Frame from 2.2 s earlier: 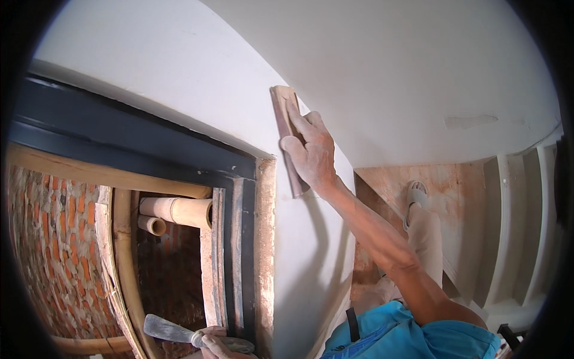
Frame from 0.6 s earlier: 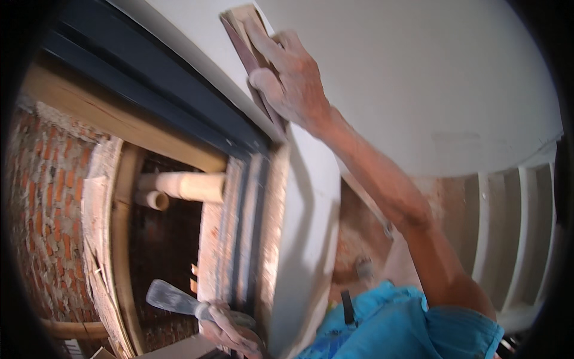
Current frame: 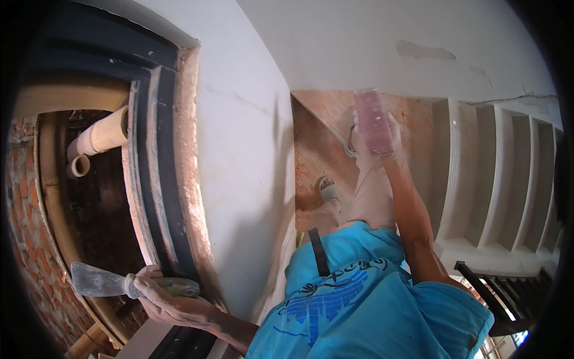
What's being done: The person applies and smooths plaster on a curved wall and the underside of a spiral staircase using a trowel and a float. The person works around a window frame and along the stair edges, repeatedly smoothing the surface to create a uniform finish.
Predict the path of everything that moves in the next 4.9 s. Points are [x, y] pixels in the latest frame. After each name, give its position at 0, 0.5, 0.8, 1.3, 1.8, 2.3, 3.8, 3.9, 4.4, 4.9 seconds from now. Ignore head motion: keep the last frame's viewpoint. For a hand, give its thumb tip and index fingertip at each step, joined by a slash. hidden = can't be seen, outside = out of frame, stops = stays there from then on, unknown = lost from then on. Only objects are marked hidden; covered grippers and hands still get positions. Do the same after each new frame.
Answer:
wooden sanding float with reddish sandpaper: [374, 122] [408, 153] [404, 178] [390, 220] [401, 208] [406, 196] [391, 149] [392, 149] [378, 158] [292, 201]
metal putty knife: [130, 285] [124, 277] [114, 273] [134, 266] [113, 272] [118, 281] [159, 289] [129, 274] [130, 284] [131, 289]
left hand: [134, 280]/[156, 271] [130, 273]/[149, 263] [127, 270]/[119, 254] [120, 259]/[130, 245] [124, 265]/[131, 254] [125, 276]/[133, 263] [145, 287]/[133, 277] [141, 272]/[140, 258] [136, 279]/[151, 268] [134, 285]/[151, 271]
right hand: [384, 110]/[363, 106] [428, 147]/[401, 133] [415, 172]/[400, 165] [400, 215]/[391, 210] [412, 201]/[402, 199] [409, 181]/[401, 186] [390, 152]/[386, 146] [388, 146]/[389, 150] [379, 146]/[371, 153] [298, 203]/[285, 171]

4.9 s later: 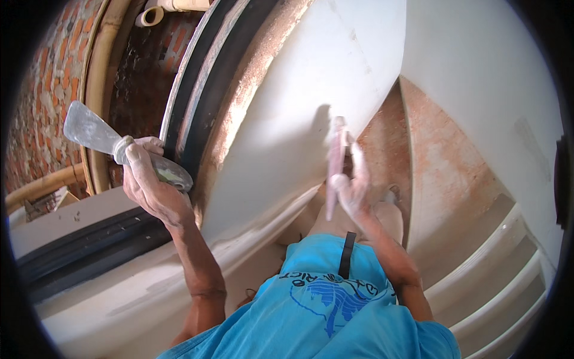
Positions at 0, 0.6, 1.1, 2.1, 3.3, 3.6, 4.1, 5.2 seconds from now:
wooden sanding float with reddish sandpaper: [336, 167] [263, 155] [322, 105] [362, 93] [310, 107] [346, 110] [340, 109] [251, 146]
metal putty knife: [124, 150] [125, 151] [123, 150] [112, 157] [110, 151] [108, 155] [123, 149] [128, 141]
left hand: [128, 148]/[156, 143] [126, 149]/[156, 145] [126, 149]/[154, 144] [113, 157]/[140, 149] [117, 160]/[113, 143] [117, 159]/[128, 140] [144, 169]/[121, 132] [130, 140]/[161, 143]
right hand: [339, 172]/[350, 135] [259, 173]/[278, 141] [315, 109]/[343, 88] [362, 89]/[378, 78] [307, 124]/[325, 105] [342, 110]/[358, 100] [329, 109]/[348, 93] [248, 152]/[259, 127]

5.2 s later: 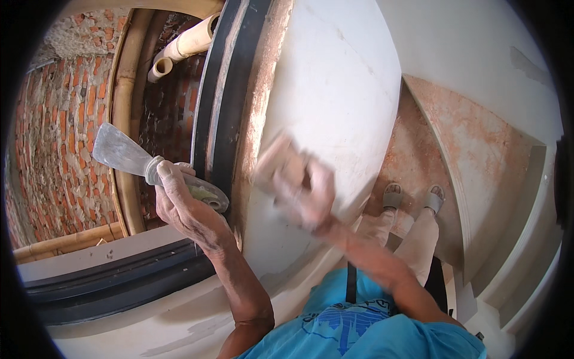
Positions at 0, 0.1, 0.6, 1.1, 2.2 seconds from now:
wooden sanding float with reddish sandpaper: [279, 166] [269, 180] [305, 153] [408, 169] [456, 173]
metal putty knife: [154, 170] [153, 176] [154, 173] [150, 172] [176, 188]
left hand: [156, 166]/[188, 172] [156, 170]/[188, 176] [156, 168]/[188, 169] [156, 162]/[184, 164] [170, 207]/[153, 200]
right hand: [278, 173]/[283, 146] [274, 183]/[276, 153] [305, 171]/[313, 145] [415, 157]/[408, 153] [461, 154]/[448, 157]

